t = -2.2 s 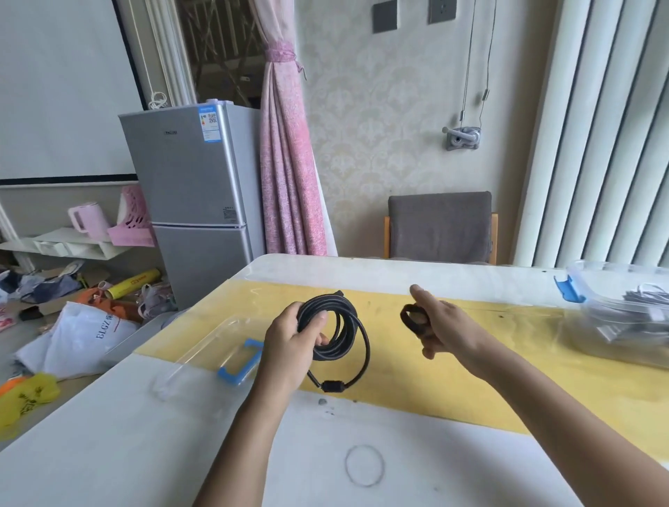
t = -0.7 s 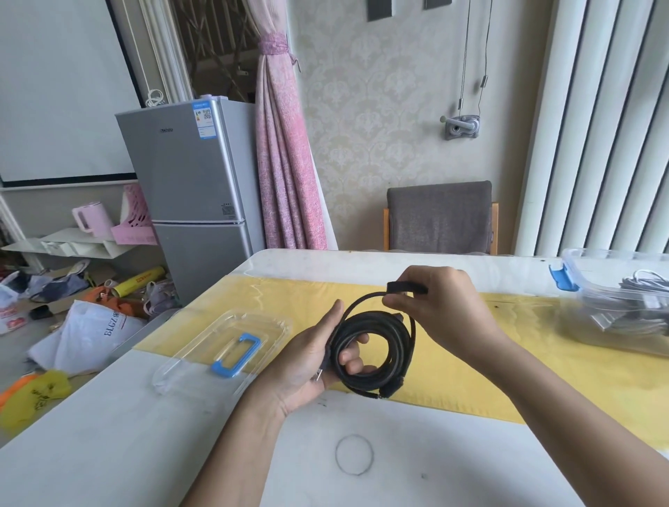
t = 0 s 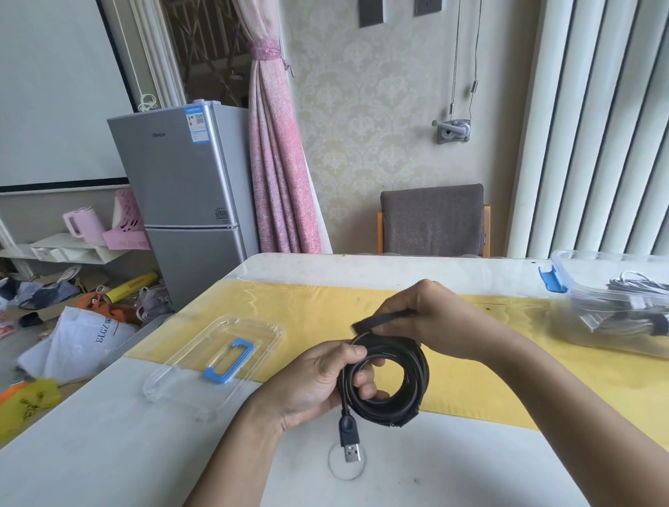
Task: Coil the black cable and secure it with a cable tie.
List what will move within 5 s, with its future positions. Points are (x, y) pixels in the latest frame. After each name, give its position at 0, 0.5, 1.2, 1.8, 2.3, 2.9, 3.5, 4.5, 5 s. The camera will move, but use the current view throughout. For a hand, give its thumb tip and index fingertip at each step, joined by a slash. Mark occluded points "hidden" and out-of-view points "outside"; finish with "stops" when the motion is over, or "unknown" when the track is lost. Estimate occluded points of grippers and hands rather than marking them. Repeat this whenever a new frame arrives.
black USB cable: (385, 378) (375, 377) (361, 349) (365, 351) (368, 355) (369, 356) (368, 358) (376, 372) (372, 376)
black velcro cable tie: (376, 321) (397, 322) (427, 323) (376, 342) (372, 324) (368, 305) (351, 310) (363, 328) (369, 337)
left hand: (371, 348)/(384, 368) (369, 363)/(378, 362) (351, 316)/(345, 345) (358, 319)/(351, 349) (371, 324)/(357, 358) (378, 328)/(369, 354) (362, 313)/(362, 340) (373, 334)/(368, 332) (368, 350)/(375, 331)
right hand: (370, 326)/(366, 334) (368, 355)/(413, 353) (396, 307)/(402, 319) (400, 344)/(388, 343) (396, 350)/(396, 348) (373, 327)/(383, 330) (360, 330)/(380, 332) (368, 343)/(374, 344) (370, 342)/(372, 339)

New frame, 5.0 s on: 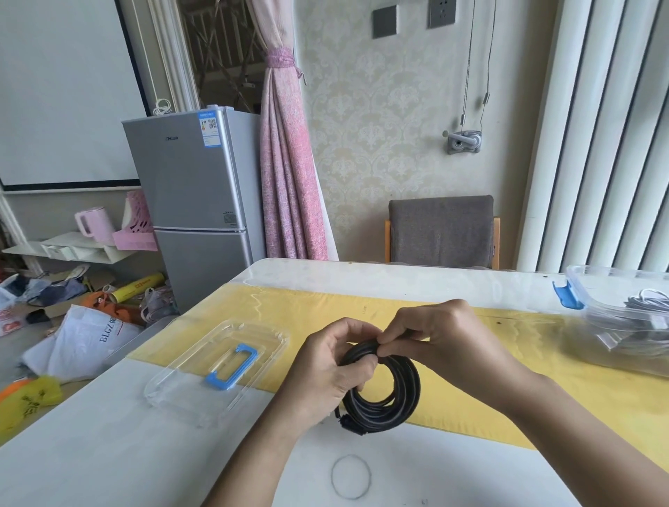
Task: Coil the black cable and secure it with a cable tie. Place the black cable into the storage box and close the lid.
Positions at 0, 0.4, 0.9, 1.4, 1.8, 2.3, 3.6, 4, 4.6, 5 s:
black USB cable: (380, 389) (383, 389) (384, 400) (389, 399) (387, 392) (381, 391) outside (666, 277) (638, 292) (639, 296)
black velcro cable tie: (377, 348) (386, 354) (393, 368) (399, 360) (394, 361) hidden hidden (641, 254) hidden hidden
left hand: (376, 362)/(384, 342) (379, 360)/(385, 350) (385, 377)/(391, 360) (392, 381)/(373, 357) (387, 378)/(359, 357) (390, 367)/(356, 362) (668, 336)/(653, 332) (626, 281)/(624, 294) (627, 361)/(612, 309) (641, 356)/(617, 291)
right hand: (379, 354)/(381, 350) (388, 350)/(392, 344) (392, 357)/(394, 351) (396, 361)/(398, 332) (391, 349)/(388, 346) (373, 339)/(368, 361) outside (665, 261)/(648, 262) (645, 279)/(636, 283) (652, 288)/(589, 289)

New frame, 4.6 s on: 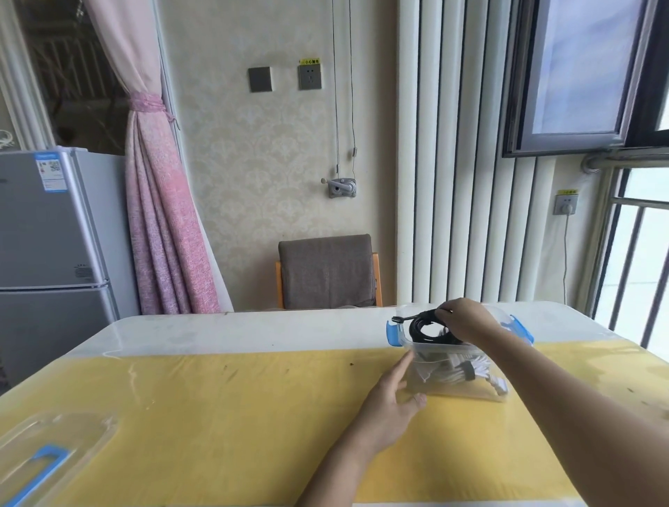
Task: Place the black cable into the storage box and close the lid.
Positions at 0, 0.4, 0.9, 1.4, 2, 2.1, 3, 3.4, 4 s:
black USB cable: (434, 328) (429, 334) (340, 395) stops
clear storage box with blue latches: (458, 361) (458, 361) (459, 353) (415, 390) (361, 427) (362, 430) (360, 447) stops
clear lid with blue handle: (38, 467) (38, 467) (38, 467) (38, 467) (35, 455) (54, 454) (318, 318) (346, 340) (349, 375)
left hand: (425, 393)/(415, 347) (431, 388)/(414, 332) (416, 386)/(416, 356) (265, 425)/(270, 418) (56, 503)/(43, 505) outside (309, 308)/(317, 291) (289, 346)/(277, 345) (288, 374)/(271, 391)
right hand: (446, 313)/(444, 316) (447, 322)/(409, 326) (423, 358)/(423, 350) (396, 396)/(391, 406) (339, 442)/(327, 457) (336, 442)/(321, 452) (386, 334)/(398, 316) (412, 355)/(414, 351) (410, 372)/(418, 361)

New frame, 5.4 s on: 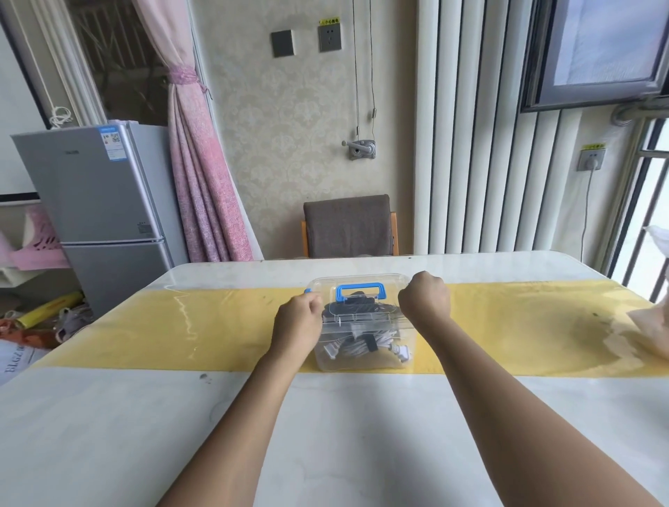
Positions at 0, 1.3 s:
clear storage box with blue latches: (361, 335) (346, 281)
clear lid with blue handle: (360, 297) (344, 254)
left hand: (326, 304)/(329, 306) (326, 277)/(325, 265)
right hand: (421, 295)/(416, 297) (416, 330)/(416, 333)

